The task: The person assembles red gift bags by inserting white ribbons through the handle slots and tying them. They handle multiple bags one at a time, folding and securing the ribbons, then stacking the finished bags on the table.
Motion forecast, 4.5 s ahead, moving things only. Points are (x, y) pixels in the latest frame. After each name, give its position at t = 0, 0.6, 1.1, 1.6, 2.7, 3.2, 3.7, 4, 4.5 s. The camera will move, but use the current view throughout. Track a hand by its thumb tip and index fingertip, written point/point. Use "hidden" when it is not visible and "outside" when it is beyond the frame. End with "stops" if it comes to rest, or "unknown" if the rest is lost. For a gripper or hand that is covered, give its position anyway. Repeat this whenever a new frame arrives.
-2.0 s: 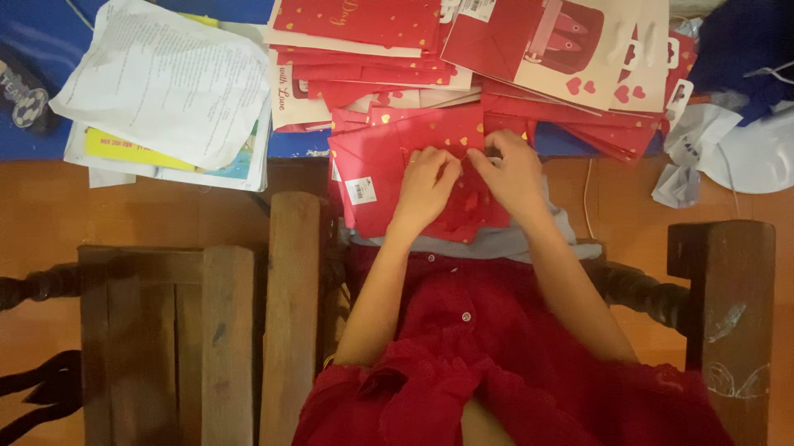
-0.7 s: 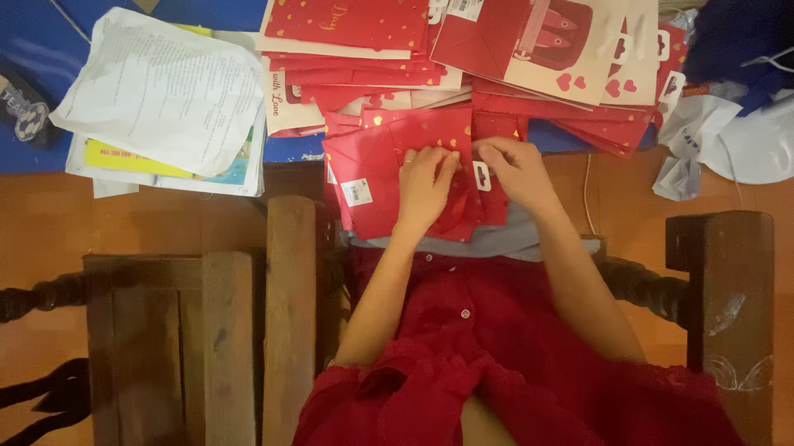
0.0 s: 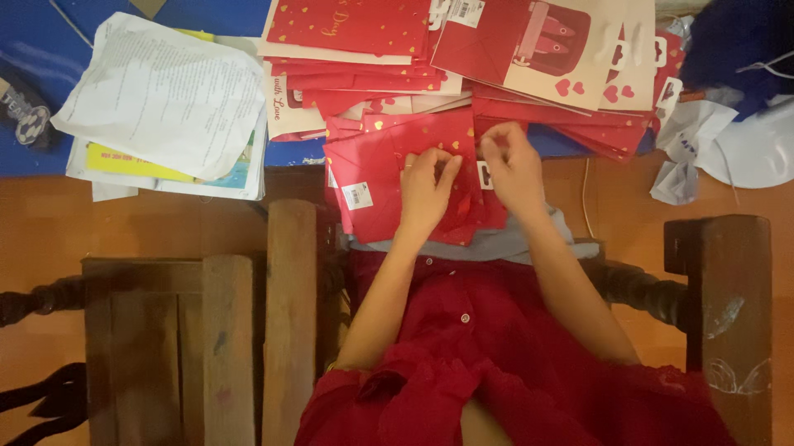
red ribbon: (466, 180) (481, 152) (465, 156) (489, 145) (509, 155) (459, 168) (437, 159) (436, 158) (448, 165)
left hand: (461, 159)/(452, 162) (464, 163)/(450, 160) (458, 164)/(452, 160) (462, 164)/(453, 160) (460, 162)/(451, 165) (441, 170)/(433, 170) (429, 169)/(421, 176) (429, 169)/(420, 176) (444, 178)/(434, 181)
right hand: (488, 141)/(491, 137) (497, 138)/(496, 136) (471, 160)/(468, 149) (520, 134)/(520, 133) (517, 153)/(512, 146) (467, 191)/(452, 149) (466, 199)/(468, 152) (494, 194)/(482, 148) (498, 180)/(487, 174)

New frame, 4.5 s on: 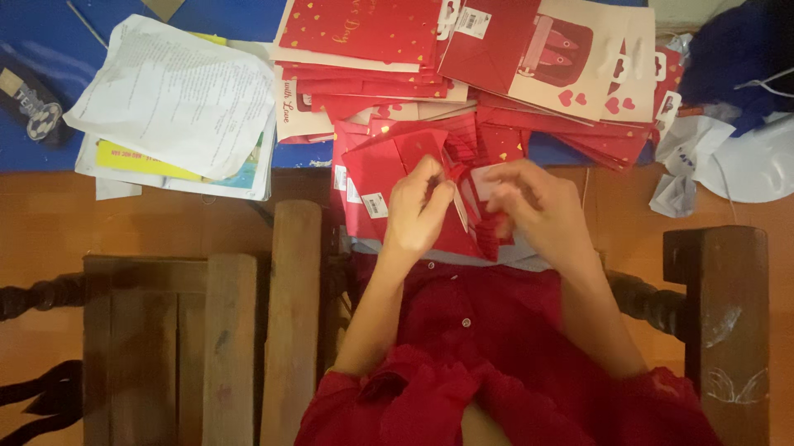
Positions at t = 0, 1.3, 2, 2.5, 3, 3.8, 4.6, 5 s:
red Valentine gift bag: (409, 186) (414, 176) (442, 196) (457, 216) (427, 200) (403, 170) (381, 86) (386, 79)
red ribbon: (452, 171) (441, 167) (475, 186) hidden hidden hidden hidden hidden
left hand: (448, 183)/(438, 186) (439, 179)/(428, 187) (423, 214)/(415, 221) (440, 174)/(435, 172) (497, 206)/(465, 175) (491, 161)/(458, 139) (459, 68)/(444, 66) (445, 51)/(433, 52)
right hand: (500, 186)/(489, 181) (516, 190)/(502, 165) (535, 187)/(528, 177) (532, 195)/(516, 176) (488, 202)/(484, 163) (486, 156)/(477, 148) outside outside

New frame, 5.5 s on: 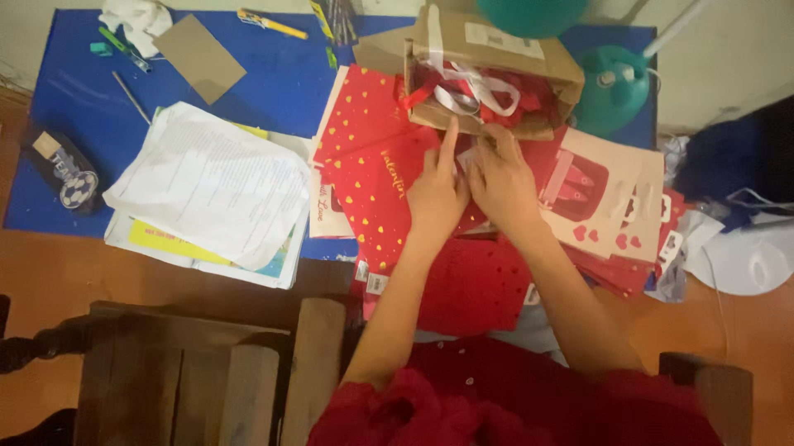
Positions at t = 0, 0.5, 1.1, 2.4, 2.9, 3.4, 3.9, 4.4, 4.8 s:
red Valentine gift bag: (399, 183) (400, 186) (415, 238) (411, 240) (412, 241) (411, 240) (408, 238) (418, 249) (420, 248)
red ribbon: hidden hidden (507, 179) (517, 205) (506, 192) (510, 201) (532, 209) (455, 254) (453, 293)
cardboard box: (494, 72) (496, 68) (487, 122) stops
bunch of red and white ribbons: (478, 92) (465, 93) (481, 115) (490, 156) stops
left hand: (461, 178)/(450, 126) (463, 167)/(453, 120) (484, 253)/(467, 225) (463, 259)/(464, 254) (470, 263)/(468, 248) (464, 255)/(465, 247) (447, 245)/(443, 236) (451, 249)/(455, 253) (439, 270)/(448, 266)
right hand: (471, 165)/(474, 144) (474, 112)/(485, 89) (511, 161)/(515, 150) (485, 260)/(490, 255) (484, 263)/(483, 255) (482, 260)/(481, 253) (482, 259)/(478, 250) (482, 253)/(492, 248) (483, 259)/(494, 253)

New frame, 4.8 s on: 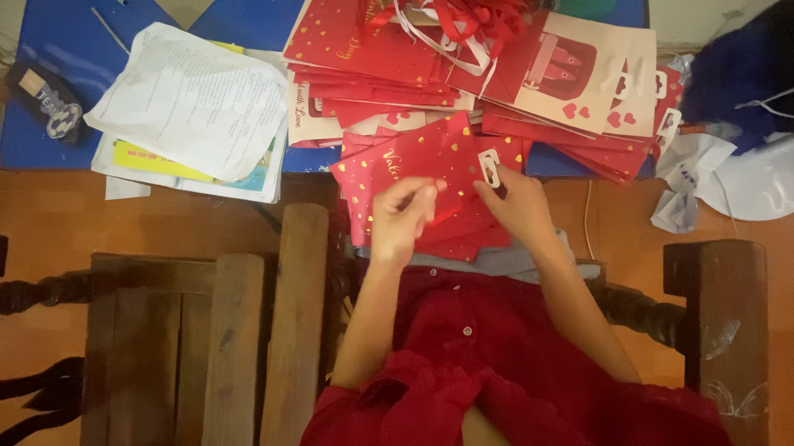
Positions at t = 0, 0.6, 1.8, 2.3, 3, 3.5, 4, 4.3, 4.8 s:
red Valentine gift bag: (412, 180) (419, 185) (419, 204) (424, 206) (425, 205) (428, 203) (418, 198) (418, 191) (413, 170)
red ribbon: (444, 213) (452, 231) (469, 235) (474, 220) (517, 182) (576, 178) (484, 156) (484, 187) (485, 146)
left hand: (429, 189)/(438, 186) (439, 183)/(442, 187) (471, 195)/(470, 199) (471, 194)/(470, 201) (450, 183)/(456, 209) (509, 235)/(482, 185) (471, 207)/(467, 178) (464, 203)/(466, 178) (473, 196)/(456, 158)
right hand: (477, 184)/(488, 179) (488, 191)/(491, 155) (488, 196)/(487, 187) (495, 192)/(493, 186) (556, 173)/(552, 175) (652, 171)/(652, 176) (491, 193)/(493, 167) (466, 225)/(455, 215) (482, 231)/(534, 152)

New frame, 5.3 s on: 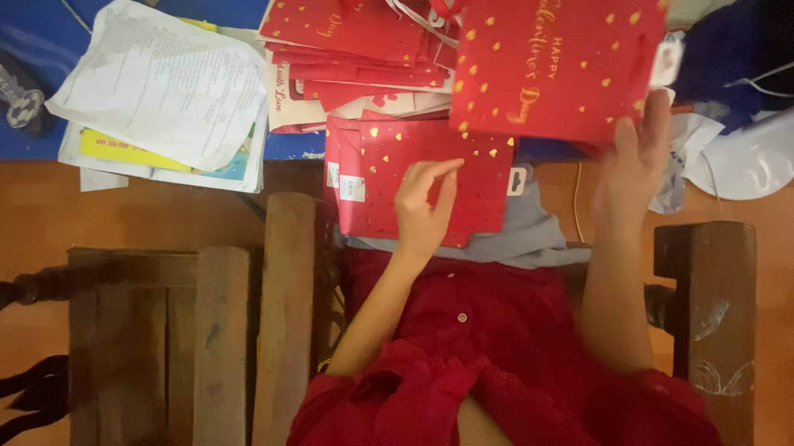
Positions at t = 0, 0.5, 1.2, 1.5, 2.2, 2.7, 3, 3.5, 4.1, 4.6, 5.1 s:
red Valentine gift bag: (556, 59) (555, 64) (575, 59) stops
red Valentine gift bag: (424, 177) (420, 180) (412, 180) (413, 181) (411, 182) (411, 189) (408, 192) (412, 197) (391, 186) (395, 183) (394, 168)
red ribbon: hidden hidden hidden hidden (467, 123) (463, 141) (490, 151) (628, 243) (518, 248) (464, 203) (469, 196)
left hand: (450, 176)/(456, 163) (504, 204)/(502, 150) (491, 213)/(466, 151) (489, 212)/(468, 154) (467, 171)/(467, 150) (473, 158)/(482, 155) (490, 184)/(493, 176) (484, 220)/(472, 183) (445, 211)/(445, 203) (442, 201)/(445, 197) (455, 205)/(456, 184)
right hand: (623, 121)/(661, 88) (519, 145)/(517, 116) (544, 138)/(537, 118) (499, 108)/(499, 89) (468, 159)/(464, 154) (495, 159)/(496, 160) (496, 169)/(489, 169) (777, 205)/(755, 190) (498, 197)/(493, 189) (464, 201)/(467, 194) (470, 192)/(470, 186)

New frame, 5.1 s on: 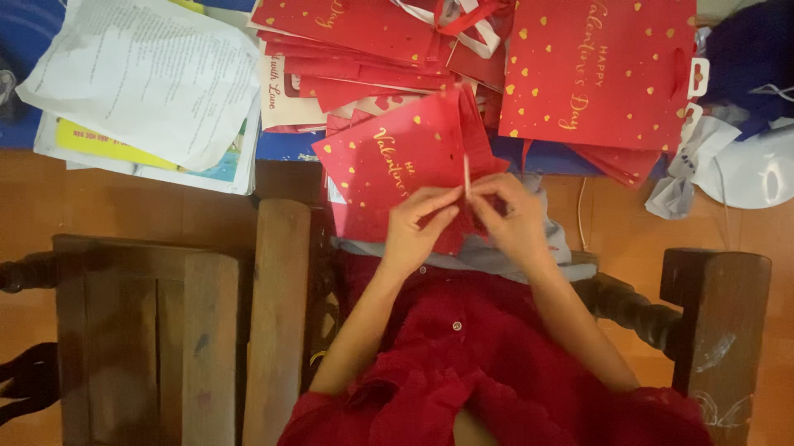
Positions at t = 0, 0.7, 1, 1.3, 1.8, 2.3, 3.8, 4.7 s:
red Valentine gift bag: (395, 167) (407, 152) (403, 154) (398, 159) (403, 151) (409, 172) stops
red ribbon: (471, 201) (458, 170) (462, 163) (452, 183) (421, 190) (440, 203) (454, 163) (450, 163)
left hand: (457, 209)/(459, 188) (443, 164)/(437, 136) (452, 163)/(455, 155) (416, 155)/(417, 149) (345, 180)/(355, 172) (419, 165)/(423, 164) (440, 159)/(444, 171) (442, 156)/(444, 167)
right hand: (473, 196)/(474, 190) (477, 167)/(474, 158) (486, 161)/(472, 159) (480, 162)/(477, 170) (491, 164)/(480, 170) (497, 173)/(498, 142) (504, 146)/(503, 145) (485, 157)/(488, 131)

